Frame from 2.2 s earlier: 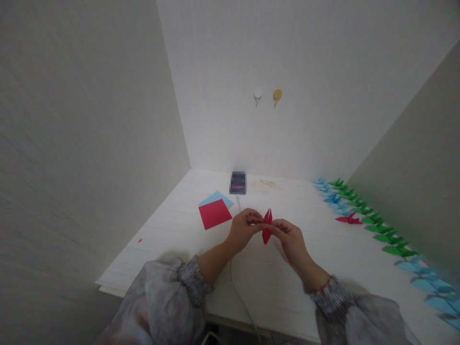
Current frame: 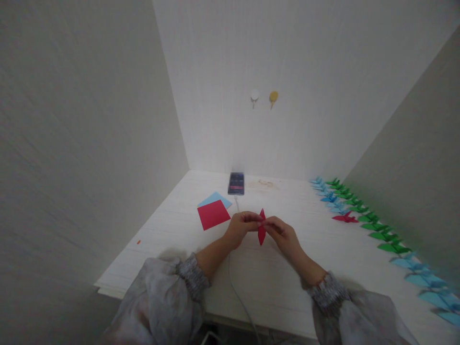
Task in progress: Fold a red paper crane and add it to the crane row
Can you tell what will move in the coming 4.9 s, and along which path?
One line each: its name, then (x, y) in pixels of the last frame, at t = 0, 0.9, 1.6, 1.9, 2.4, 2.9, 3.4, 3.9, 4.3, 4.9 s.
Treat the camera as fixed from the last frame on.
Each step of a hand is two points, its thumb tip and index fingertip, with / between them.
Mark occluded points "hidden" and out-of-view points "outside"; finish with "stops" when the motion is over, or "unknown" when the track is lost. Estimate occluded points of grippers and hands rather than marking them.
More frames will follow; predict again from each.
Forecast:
red paper crane: (262, 227) (265, 231) (267, 228) (268, 228) (267, 231) (266, 229) (265, 230) (259, 234) stops
left hand: (261, 224)/(259, 221) (265, 233)/(266, 224) (265, 227)/(264, 224) (266, 229)/(264, 224) (265, 232)/(261, 228) (265, 228)/(259, 228) (265, 227)/(259, 219) (262, 221)/(259, 226) (260, 218)/(257, 227) (263, 222)/(258, 227)
right hand: (265, 227)/(263, 224) (269, 232)/(266, 227) (268, 229)/(266, 227) (270, 224)/(268, 226) (269, 223)/(268, 226) (268, 222)/(269, 225) (267, 223)/(272, 223) (260, 229)/(268, 222) (256, 234)/(256, 235) (257, 234)/(257, 237)

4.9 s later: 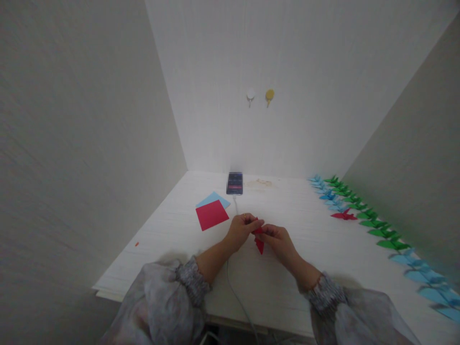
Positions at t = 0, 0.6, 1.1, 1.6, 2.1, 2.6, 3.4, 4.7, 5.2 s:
red paper crane: (259, 238) (262, 232) (257, 229) (260, 230) (261, 231) (263, 221) (264, 217) (261, 224) (260, 228)
left hand: (262, 221)/(258, 226) (258, 216)/(257, 224) (264, 223)/(260, 228) (260, 221)/(259, 226) (262, 223)/(261, 220) (264, 224)/(264, 221) (265, 223)/(261, 222) (263, 221)/(258, 216) (261, 217)/(259, 225)
right hand: (257, 234)/(257, 236) (261, 230)/(258, 234) (263, 229)/(264, 232) (264, 234)/(256, 231) (268, 234)/(261, 231) (268, 225)/(265, 227) (267, 223)/(267, 225) (262, 227)/(262, 228) (261, 232)/(265, 233)

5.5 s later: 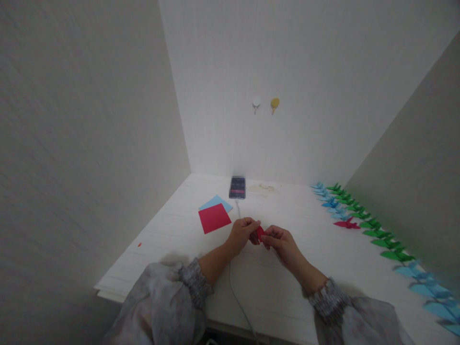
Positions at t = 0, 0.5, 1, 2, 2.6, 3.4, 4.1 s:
red paper crane: (260, 233) (266, 228) (264, 226) (263, 225) (265, 225) stops
left hand: (260, 221)/(260, 232) (267, 234)/(270, 228) (266, 233)/(266, 226) (265, 232)/(262, 224) (265, 232)/(264, 225) (264, 229)/(259, 226) (264, 228)/(263, 223)
right hand: (262, 237)/(265, 239) (268, 232)/(266, 232) (267, 230)/(264, 228) (265, 234)/(266, 232) (267, 231)/(268, 233) stops

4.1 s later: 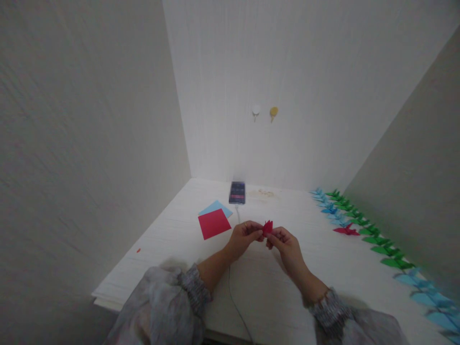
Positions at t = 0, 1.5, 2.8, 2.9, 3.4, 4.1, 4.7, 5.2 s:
red paper crane: (267, 229) (264, 229) (264, 233) (264, 234) (265, 236) (261, 241) (264, 242) (266, 243)
left hand: (263, 233)/(262, 229) (265, 236)/(256, 227) (265, 239)/(265, 241) (266, 241)/(265, 242) (268, 242)/(267, 243) (267, 245)/(266, 243) stops

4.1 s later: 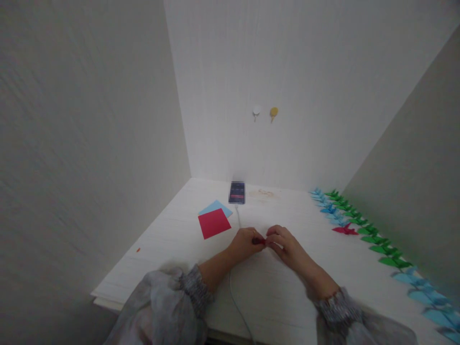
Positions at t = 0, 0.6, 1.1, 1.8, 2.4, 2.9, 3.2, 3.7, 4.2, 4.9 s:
right hand: (270, 243)/(265, 244) (272, 240)/(269, 243) (271, 240)/(265, 240) (272, 239)/(268, 243) (271, 237)/(268, 241) (272, 236)/(267, 241) (271, 235)/(267, 234) (270, 238)/(269, 242) (268, 241)/(268, 244) (264, 240)/(264, 233)

